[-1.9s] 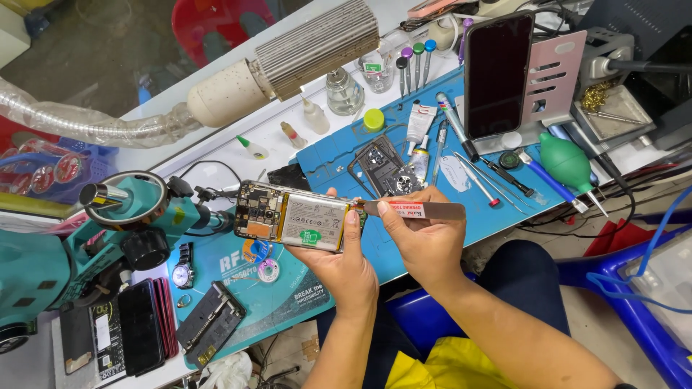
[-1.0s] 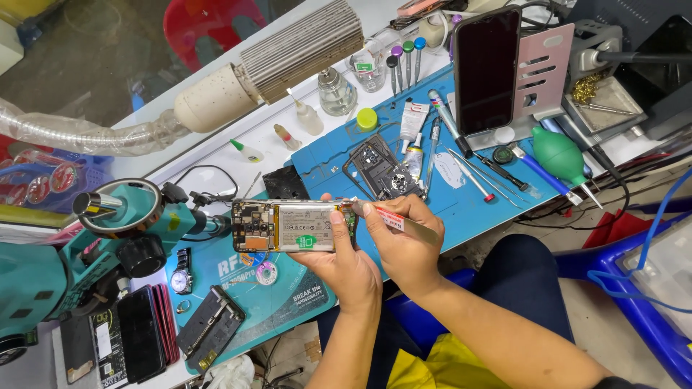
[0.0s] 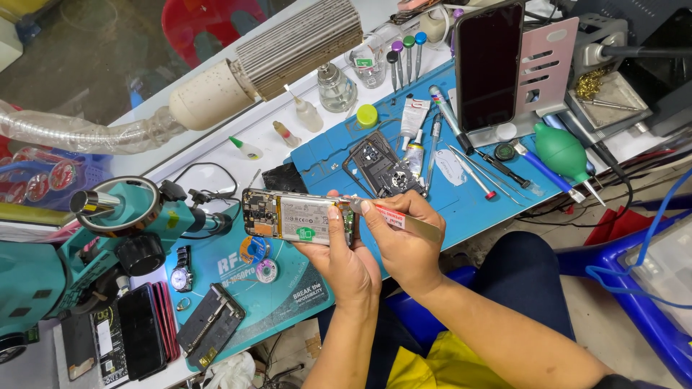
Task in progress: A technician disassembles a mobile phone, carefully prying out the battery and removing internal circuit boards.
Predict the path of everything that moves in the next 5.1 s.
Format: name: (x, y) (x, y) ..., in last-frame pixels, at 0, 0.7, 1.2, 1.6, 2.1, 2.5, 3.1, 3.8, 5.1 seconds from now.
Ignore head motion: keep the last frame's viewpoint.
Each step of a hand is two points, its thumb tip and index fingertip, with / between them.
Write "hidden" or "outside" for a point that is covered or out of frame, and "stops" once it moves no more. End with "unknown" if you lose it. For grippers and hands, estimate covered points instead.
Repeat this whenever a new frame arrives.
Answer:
opened smartphone with exposed battery: (299, 217) (299, 215) (297, 214) (296, 216) (301, 212) (302, 209) (297, 198) (305, 192) (306, 183)
flat metal opening tool with red and white label: (398, 219) (398, 213) (395, 220) (390, 219) (397, 210) (401, 215) (407, 199) (413, 198) (401, 196)
left hand: (332, 211)/(288, 212) (334, 210)/(286, 208) (343, 205)/(292, 204) (345, 207)/(294, 207) (341, 204)/(293, 201) (339, 205)/(294, 201) (345, 209)/(279, 189) (346, 212)/(298, 177) (361, 202)/(294, 175)
right hand: (367, 200)/(387, 219) (370, 201)/(390, 216) (365, 203)/(384, 219) (361, 204)/(377, 221) (367, 201)/(389, 211) (363, 204)/(385, 213) (375, 197)/(388, 201) stops

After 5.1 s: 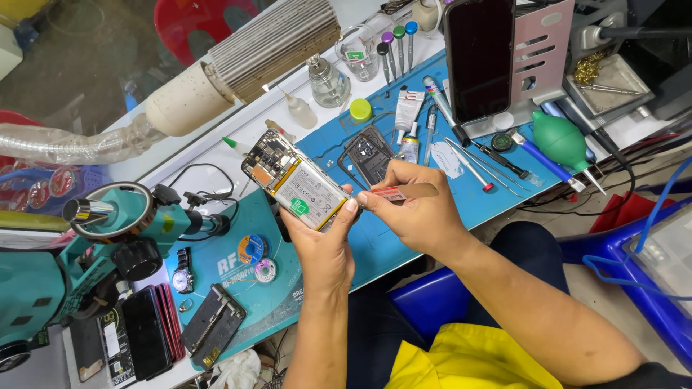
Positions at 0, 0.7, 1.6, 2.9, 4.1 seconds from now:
flat metal opening tool with red and white label: (396, 193) (391, 185) (392, 182) (394, 179) (420, 175)
left hand: (355, 200)/(287, 176) (339, 199)/(292, 174) (342, 196)/(294, 171) (345, 195)/(301, 171) (346, 198)/(291, 174)
right hand: (372, 192)/(387, 201) (363, 191)/(384, 194) (364, 190)/(386, 193) (368, 189)/(388, 191) (382, 169)/(401, 174)

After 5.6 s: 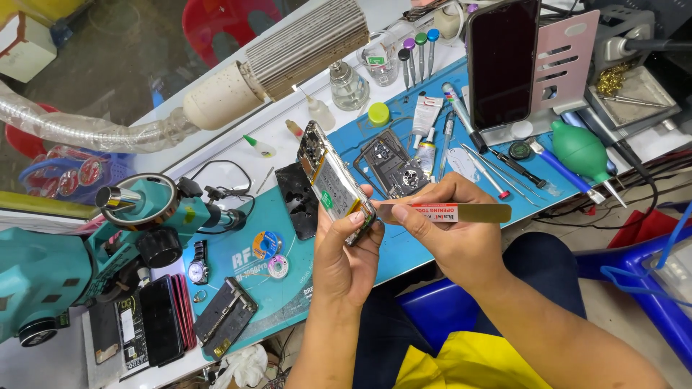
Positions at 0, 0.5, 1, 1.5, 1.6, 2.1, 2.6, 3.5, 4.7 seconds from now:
opened smartphone with exposed battery: (335, 183) (336, 181) (325, 178) (315, 174) (312, 175) (305, 182) (323, 185) (339, 172) (324, 191)
flat metal opening tool with red and white label: (443, 213) (441, 214) (448, 204) (448, 208) (444, 211) (438, 211) (437, 211) (456, 205) (455, 204)
left hand: (362, 215)/(342, 180) (366, 216)/(348, 184) (367, 200)/(335, 175) (305, 212)/(331, 173) (304, 215)/(334, 174) (324, 215)/(316, 179) (301, 208)/(326, 171) (350, 202)/(341, 169) (362, 208)/(309, 180)
right hand: (395, 206)/(414, 210) (390, 206)/(412, 211) (404, 196)/(422, 202) (407, 197)/(428, 197) (403, 203)/(424, 198) (398, 204)/(413, 201) (399, 203)/(411, 201) (418, 196)/(431, 193) (420, 194)/(432, 190)

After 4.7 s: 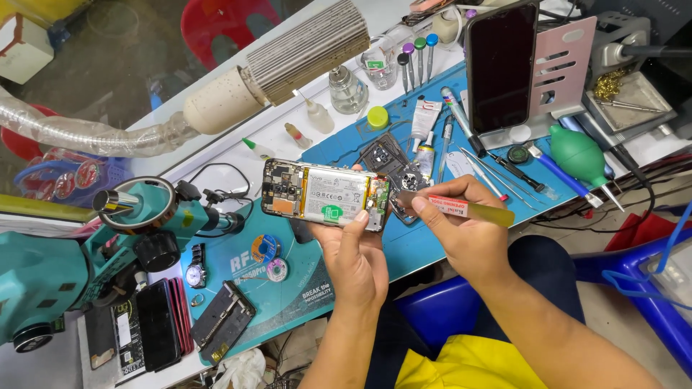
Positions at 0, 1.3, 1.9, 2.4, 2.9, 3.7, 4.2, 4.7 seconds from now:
opened smartphone with exposed battery: (325, 194) (329, 200) (328, 200) (341, 207) (365, 211) (354, 213) (350, 207) (315, 204)
flat metal opening tool with red and white label: (455, 207) (501, 197) stops
left hand: (363, 211)/(310, 183) (384, 224)/(320, 192) (379, 229)/(318, 188) (357, 226)/(328, 193) (376, 230)/(361, 203) (357, 218)/(357, 198) (361, 213)/(369, 194) (329, 215)/(313, 195)
right hand: (421, 198)/(433, 194) (391, 223)/(402, 225) (393, 221)/(391, 223) (406, 212)/(405, 218) (392, 207)/(387, 194) (411, 216)/(399, 203) (407, 230)/(395, 219) (477, 173)/(475, 171)

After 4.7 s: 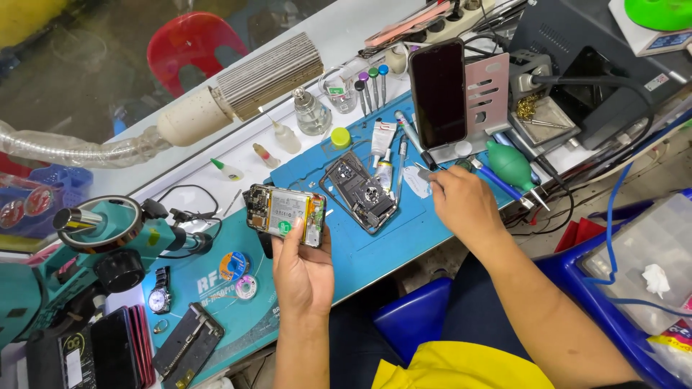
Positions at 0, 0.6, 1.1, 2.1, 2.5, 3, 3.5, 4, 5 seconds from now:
opened smartphone with exposed battery: (285, 214) (271, 216) (290, 212) (299, 208) (303, 207) (305, 204) (302, 210) (313, 209) (305, 217)
blue-handled metal spudger: (502, 184) (502, 184) (484, 169) (501, 171) (459, 177) (393, 245) (397, 235) (409, 216) (443, 193)
left hand: (299, 223)/(283, 206) (280, 224)/(273, 215) (298, 219)/(296, 215) (298, 215)/(302, 201) (306, 213)/(300, 201) (316, 211)/(307, 204) (317, 210)/(306, 204) (323, 213)/(308, 203) (319, 217)/(304, 209)
right hand: (433, 183)/(432, 182) (440, 193)/(441, 195) (497, 194)/(492, 179) (496, 169)/(509, 164) (471, 175)/(477, 163) (352, 239)/(363, 236) (359, 238)/(372, 236) (367, 220)/(379, 216) (381, 204)/(403, 199)

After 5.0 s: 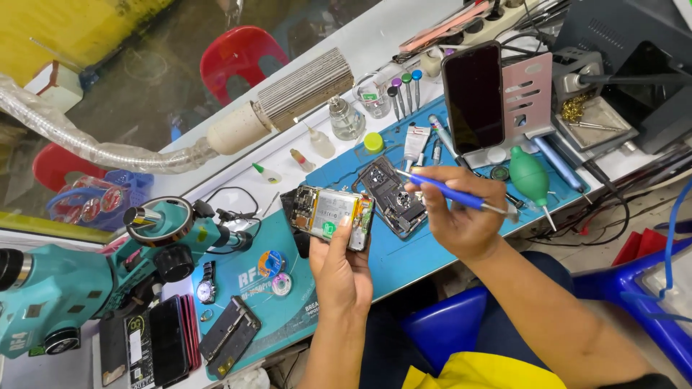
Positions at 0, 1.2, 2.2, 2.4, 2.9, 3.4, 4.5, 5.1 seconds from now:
opened smartphone with exposed battery: (333, 216) (330, 209) (329, 209) (331, 206) (330, 210) (315, 219) (329, 212) (324, 207)
blue-handled metal spudger: (454, 194) (421, 227) hidden hidden hidden hidden (438, 195) (438, 195)
left hand: (346, 216)/(332, 208) (347, 211)/(328, 201) (355, 224)/(315, 201) (366, 231)/(317, 200) (358, 247)/(322, 215) (358, 251)/(322, 216) (353, 237)/(319, 205) (352, 232)/(318, 202)
right hand: (403, 205)/(425, 200) (394, 233)/(405, 233) (455, 214)/(455, 188) (428, 201)/(428, 185) (398, 213)/(384, 211) (377, 232)/(373, 205) (388, 224)/(379, 220) (383, 223)/(376, 212)

